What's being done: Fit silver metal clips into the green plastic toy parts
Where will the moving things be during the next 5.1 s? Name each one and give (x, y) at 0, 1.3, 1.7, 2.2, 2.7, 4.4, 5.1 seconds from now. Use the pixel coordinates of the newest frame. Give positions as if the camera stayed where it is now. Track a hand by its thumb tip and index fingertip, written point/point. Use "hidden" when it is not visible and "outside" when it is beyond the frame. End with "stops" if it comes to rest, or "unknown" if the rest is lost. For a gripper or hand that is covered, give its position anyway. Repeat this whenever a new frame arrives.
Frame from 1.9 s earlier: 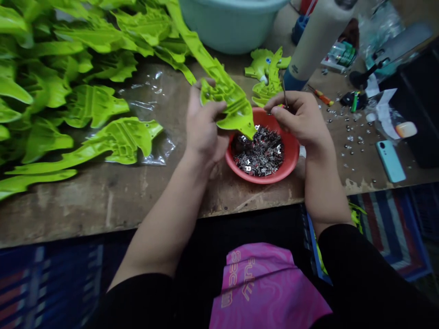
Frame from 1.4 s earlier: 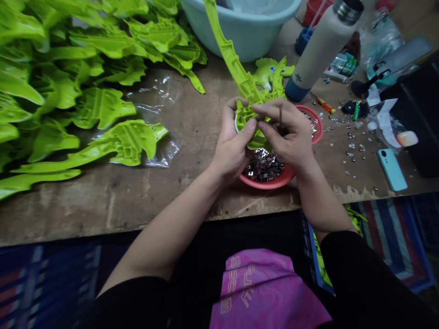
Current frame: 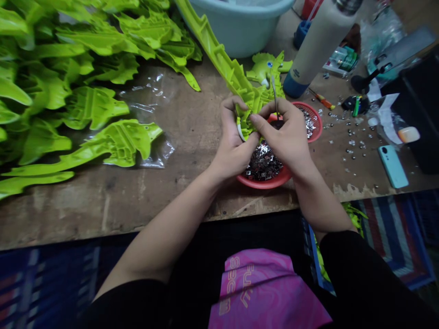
green plastic toy part: (247, 102) (253, 112) (257, 114) (256, 112) (259, 115) (368, 249) hidden
green plastic toy part: (121, 141) (121, 141) (121, 141) (121, 141) (121, 141) (156, 178) (274, 101)
small blue-handled screwdriver: (276, 99) hidden hidden hidden (279, 77) hidden hidden
right hand: (249, 113)/(256, 113) (254, 121)/(277, 119) (265, 120)/(289, 120) (264, 113)/(286, 118) (271, 102)/(275, 103) (361, 225)/(358, 222) (293, 96)/(283, 105)

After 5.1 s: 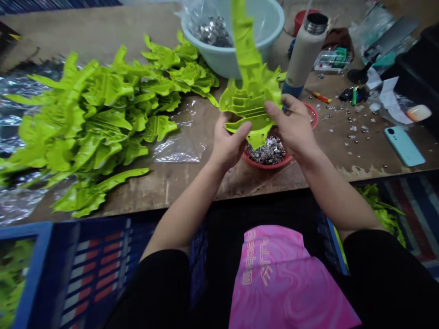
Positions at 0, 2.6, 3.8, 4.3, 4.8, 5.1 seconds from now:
green plastic toy part: (252, 99) (278, 100) (280, 102) (287, 107) (293, 111) (254, 102)
small blue-handled screwdriver: hidden (271, 131) (301, 98) (307, 98) (313, 99) (315, 99)
right hand: (268, 95)/(271, 103) (249, 118)/(260, 111) (287, 104)/(297, 98) unknown

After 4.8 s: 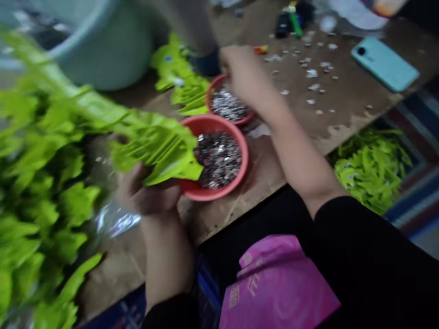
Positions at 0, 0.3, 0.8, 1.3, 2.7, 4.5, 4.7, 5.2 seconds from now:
green plastic toy part: (151, 144) (133, 153) (136, 151) (141, 152) (146, 154) (131, 158) stops
small blue-handled screwdriver: (227, 63) (233, 60) (224, 54) (227, 58) (228, 62) (153, 161) (150, 161) (158, 159)
left hand: (141, 164)/(138, 135) (135, 168)/(115, 137) (140, 163)/(125, 134) (140, 161)/(126, 134) (143, 162)/(131, 132) (171, 165)/(141, 147) (174, 167)/(142, 149) (169, 168)/(147, 147)
right hand: (224, 69)/(223, 69) (229, 61)/(224, 50) (215, 75)/(227, 55) (214, 88)/(225, 64) (202, 73)/(226, 51) (89, 177)/(164, 139) (81, 178)/(161, 140) (105, 177)/(164, 142)

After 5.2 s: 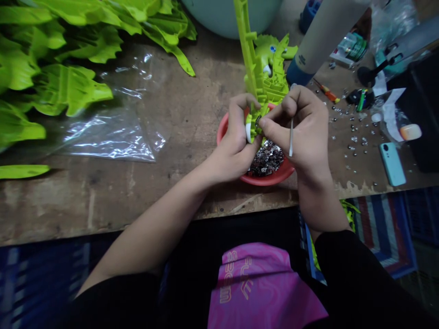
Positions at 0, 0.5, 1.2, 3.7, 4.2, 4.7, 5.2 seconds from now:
green plastic toy part: hidden hidden hidden (310, 63) (220, 72) (234, 80) (237, 89)
small blue-handled screwdriver: (292, 130) (327, 119) hidden (387, 115) (261, 149) (305, 110) (302, 120)
left hand: (264, 138)/(260, 110) (245, 119)/(242, 89) (256, 111)/(248, 97) unknown
right hand: (249, 113)/(290, 119) (332, 89)/(300, 93) (255, 119)/(273, 123) (350, 58)/(313, 77) (262, 144)/(252, 146) (268, 107)/(293, 96) (267, 109)/(294, 104)

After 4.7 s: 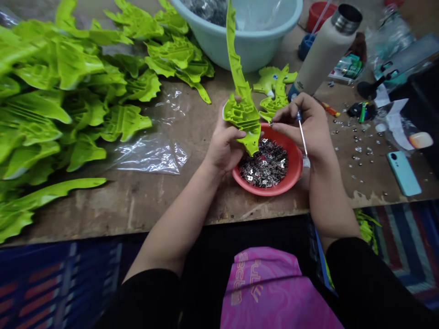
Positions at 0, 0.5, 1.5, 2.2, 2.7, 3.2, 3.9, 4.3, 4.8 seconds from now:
green plastic toy part: (242, 111) (245, 117) (260, 124) (260, 121) (255, 125) (260, 127) (263, 133) (262, 130) (262, 129)
small blue-handled screwdriver: (301, 130) (299, 137) (298, 143) (311, 142) (319, 126) (319, 123) (322, 122) (297, 150) (294, 153)
left hand: (246, 137)/(239, 100) (247, 134)/(241, 100) (272, 143)/(257, 116) (270, 143)/(255, 116) (254, 135)/(252, 106) (262, 140)/(254, 111) (271, 141)/(259, 116) (272, 131)/(261, 117) (270, 126)/(261, 116)
right hand: (269, 128)/(290, 119) (270, 130)/(292, 125) (267, 128)/(292, 133) (289, 115)/(307, 128) (303, 126)/(312, 121) (296, 124)/(307, 121) (300, 118)/(311, 114) (266, 139)/(281, 139) (261, 133)/(281, 138)

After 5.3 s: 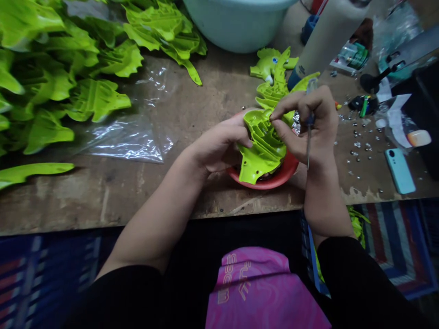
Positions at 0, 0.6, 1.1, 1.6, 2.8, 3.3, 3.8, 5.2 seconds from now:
green plastic toy part: (265, 139) (266, 135) (260, 115) (258, 116) (265, 126) hidden hidden hidden
small blue-handled screwdriver: (309, 135) (306, 127) hidden hidden (286, 91) (359, 167) (420, 231) (256, 137)
left hand: (253, 147)/(269, 122) (251, 140)/(266, 121) (261, 126)/(251, 101) (260, 112)/(250, 102) (254, 112)/(254, 105) (206, 80)/(203, 68) (211, 100)/(201, 95) (210, 108)/(228, 75)
right hand: (274, 121)/(300, 124) (291, 113)/(278, 97) (259, 115)/(267, 126) (258, 120)/(279, 122) (270, 95)/(272, 112) unknown

